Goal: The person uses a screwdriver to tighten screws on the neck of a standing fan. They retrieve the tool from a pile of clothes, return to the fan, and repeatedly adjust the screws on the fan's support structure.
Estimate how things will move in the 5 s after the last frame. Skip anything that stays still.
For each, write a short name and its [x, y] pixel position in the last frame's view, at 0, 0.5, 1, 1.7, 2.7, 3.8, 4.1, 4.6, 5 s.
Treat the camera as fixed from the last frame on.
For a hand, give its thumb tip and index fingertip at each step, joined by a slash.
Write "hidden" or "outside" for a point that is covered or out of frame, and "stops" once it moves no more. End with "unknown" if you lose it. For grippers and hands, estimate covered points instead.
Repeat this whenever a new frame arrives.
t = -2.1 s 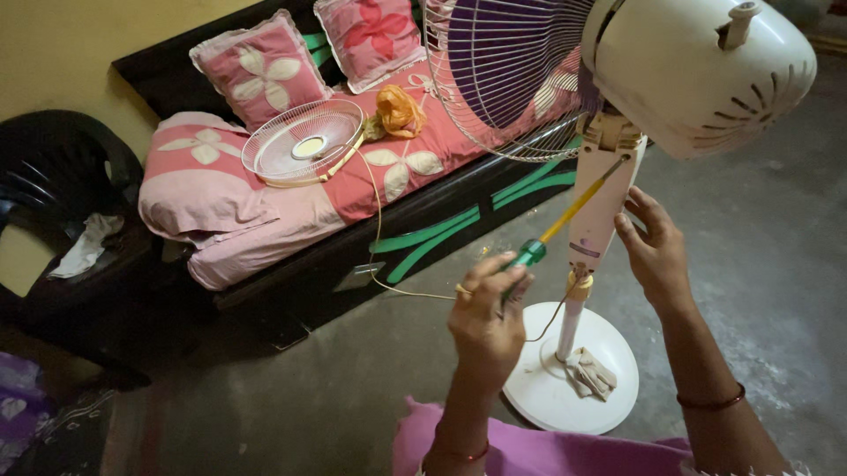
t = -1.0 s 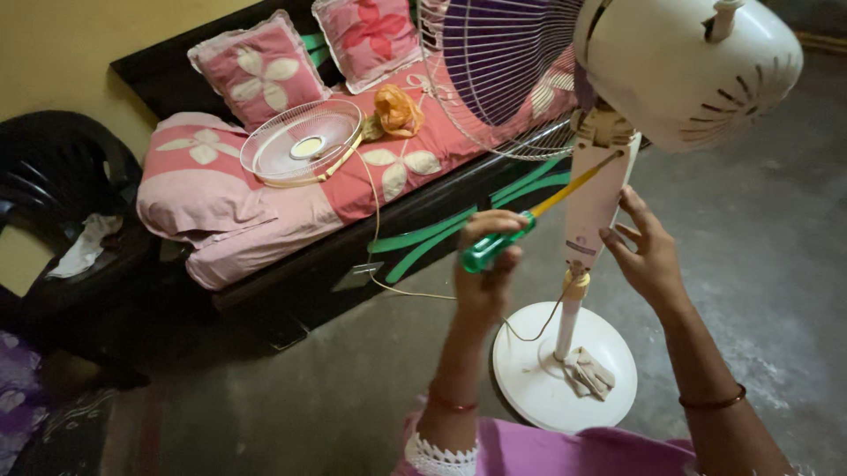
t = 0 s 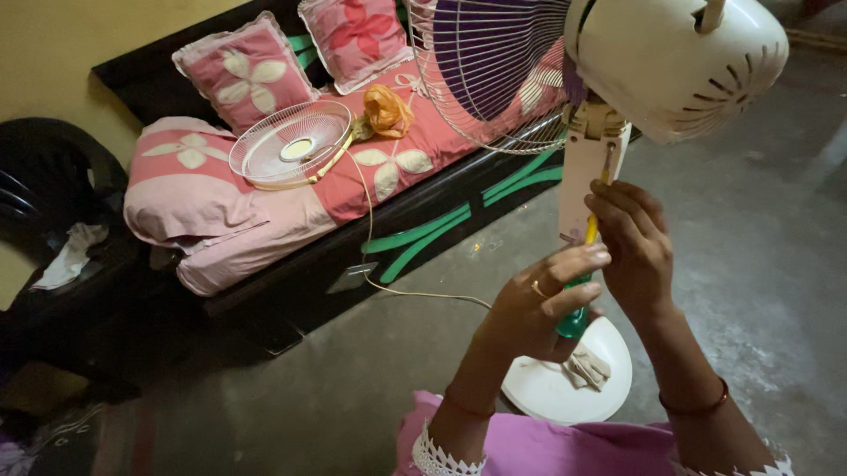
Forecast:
screwdriver with green handle and yellow shaft: [590, 238] [590, 233] [602, 245] [590, 245] [598, 239] [584, 253] [432, 240] [398, 248] [422, 249]
left hand: [606, 320]/[596, 288] [599, 320]/[582, 297] [603, 330]/[612, 324] [577, 311]/[596, 294] [603, 316]/[609, 294] [562, 342]/[579, 327] [373, 279]/[370, 261] [322, 278]/[320, 262] [343, 271]/[342, 255]
right hand: [597, 217]/[594, 197] [596, 213]/[593, 192] [598, 218]/[605, 198] [598, 209]/[603, 194] [593, 215]/[595, 199] [577, 213]/[582, 209] [573, 227]/[573, 203] [549, 247]/[544, 213] [558, 246]/[564, 213]

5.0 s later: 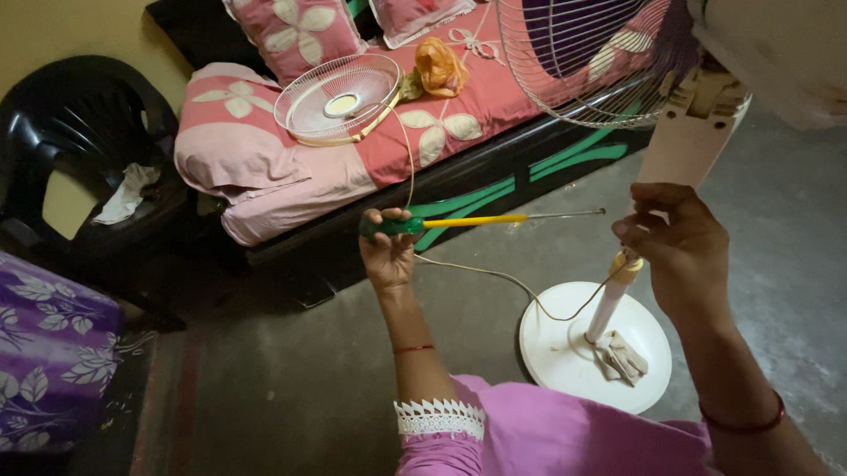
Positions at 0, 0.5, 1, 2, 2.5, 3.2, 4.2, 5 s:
screwdriver with green handle and yellow shaft: [463, 221] [491, 220] [595, 222] [634, 271] [625, 259] [622, 256] [616, 268] [543, 200]
left hand: [379, 237]/[379, 220] [403, 229]/[406, 211] [522, 238]/[527, 224] [568, 283]/[583, 281] [561, 277]/[573, 273] [559, 275]/[572, 272] [567, 289]/[568, 291] [496, 239]/[495, 223]
right hand: [620, 232]/[633, 196] [629, 234]/[633, 213] [745, 208]/[769, 186] [831, 216]/outside [780, 224]/[786, 230] [799, 214]/[774, 225] [755, 210]/[722, 214] [665, 207]/[707, 182]

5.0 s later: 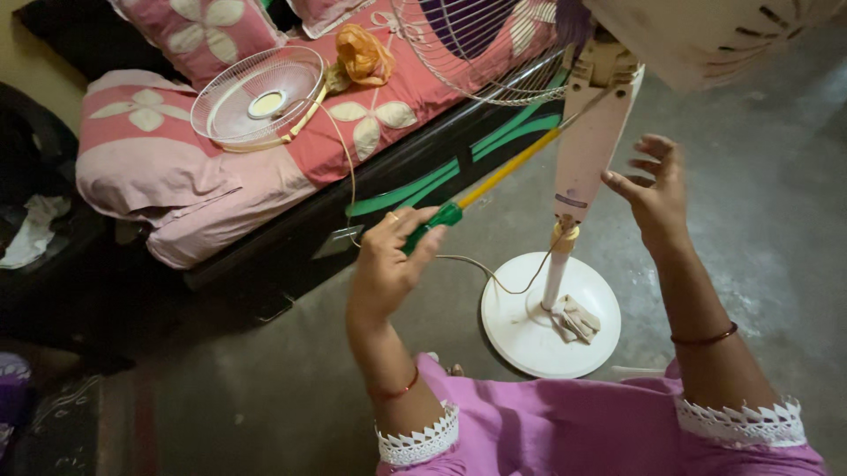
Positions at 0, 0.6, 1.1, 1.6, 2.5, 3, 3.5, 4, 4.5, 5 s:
screwdriver with green handle and yellow shaft: [484, 186] [530, 188] [528, 172] [535, 179] [529, 174] [533, 173] [596, 224] [499, 171] [519, 194] [550, 190]
left hand: [443, 232]/[441, 216] [509, 233]/[500, 211] [520, 216]/[492, 199] [503, 235]/[482, 217] [494, 230]/[502, 218] [505, 221]/[487, 212] [593, 337]/[602, 331] [459, 203]/[447, 187] [488, 246]/[467, 240] [549, 253]/[535, 247]
right hand: [607, 177]/[643, 149] [582, 184]/[610, 133] [581, 188]/[612, 135] [582, 189]/[612, 135] [577, 191]/[619, 130] [576, 192]/[620, 130] stops

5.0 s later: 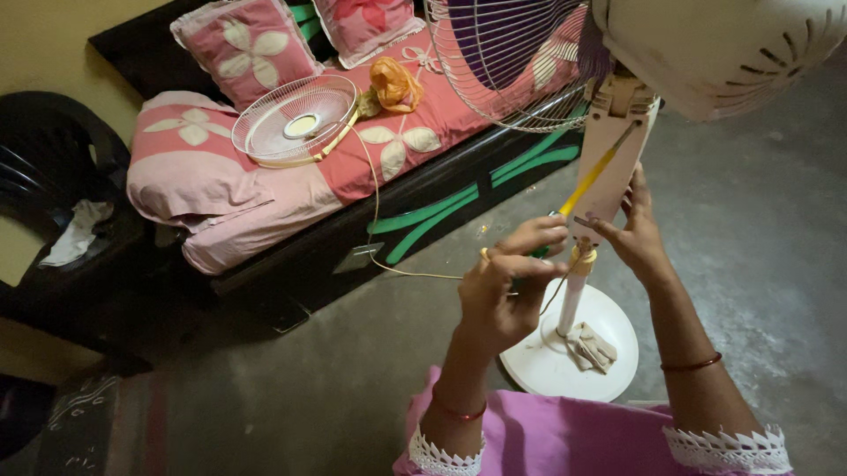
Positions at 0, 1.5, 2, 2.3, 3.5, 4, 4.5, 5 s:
screwdriver with green handle and yellow shaft: [568, 208] [651, 217] [696, 217] [704, 218] [728, 236] [655, 223] [695, 238] [723, 233]
left hand: [565, 266]/[552, 259] [605, 237]/[574, 174] [594, 253]/[569, 196] [604, 263]/[585, 201] [575, 257]/[548, 208] [584, 256]/[555, 206] [580, 258]/[553, 207] [562, 235]/[560, 205]
right hand: [589, 223]/[638, 163] [642, 211]/[639, 188] [673, 196]/[673, 185] [675, 192]/[671, 187] [686, 206]/[690, 201] [636, 206]/[642, 203] [670, 202]/[673, 197] [684, 212]/[680, 204]

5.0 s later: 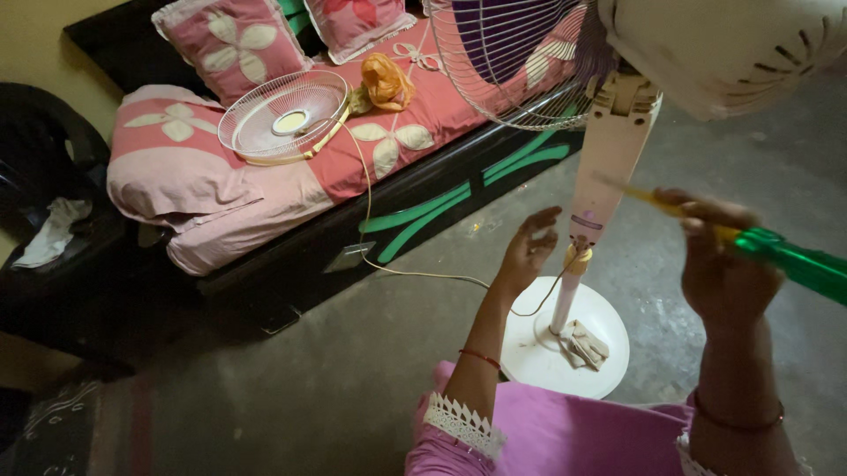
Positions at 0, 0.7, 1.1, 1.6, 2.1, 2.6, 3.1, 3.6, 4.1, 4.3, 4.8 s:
screwdriver with green handle and yellow shaft: [725, 234] [658, 233] [567, 217] [517, 183] [508, 178] [513, 184] [589, 209] [510, 188] [542, 218] [522, 203] [536, 203]
left hand: [558, 238]/[555, 208] [557, 236]/[554, 206] [561, 235]/[546, 191] [496, 222]/[476, 200] [488, 208]/[456, 194] [493, 205]/[466, 211] [591, 265]/[594, 258] [500, 202]/[482, 201] [553, 242]/[528, 238] [526, 227]/[501, 226] [540, 225]/[516, 224]
right hand: [687, 214]/[683, 205] [627, 207]/[638, 203] [574, 211]/[564, 195] [556, 187]/[559, 166] [621, 168]/[642, 138] stops

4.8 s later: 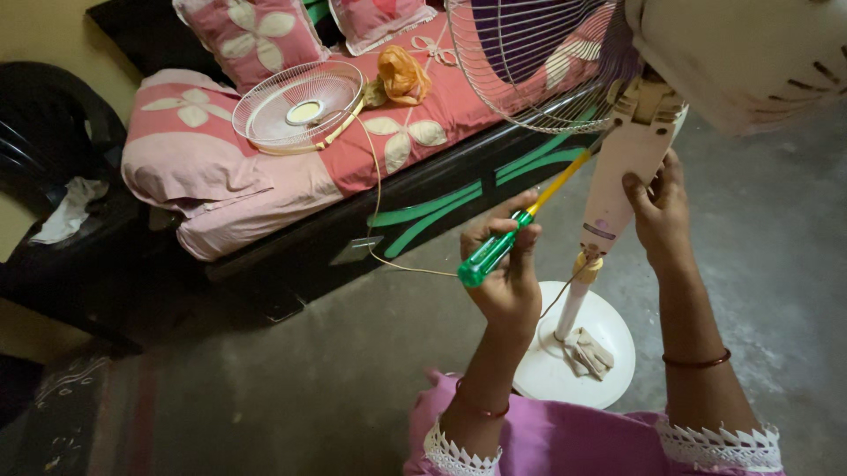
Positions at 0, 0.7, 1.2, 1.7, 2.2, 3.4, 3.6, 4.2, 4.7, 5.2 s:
screwdriver with green handle and yellow shaft: [533, 209] [530, 198] [516, 196] [554, 218] [591, 230] [627, 241] [563, 206] [580, 217] [547, 197] [561, 201]
left hand: [537, 231]/[512, 229] [534, 224]/[521, 222] [498, 216]/[488, 216] [546, 242]/[524, 234] [600, 264]/[581, 251] [614, 304]/[620, 292] [561, 247]/[550, 233] [577, 255]/[566, 246] [532, 225]/[476, 209] [514, 247]/[521, 234]

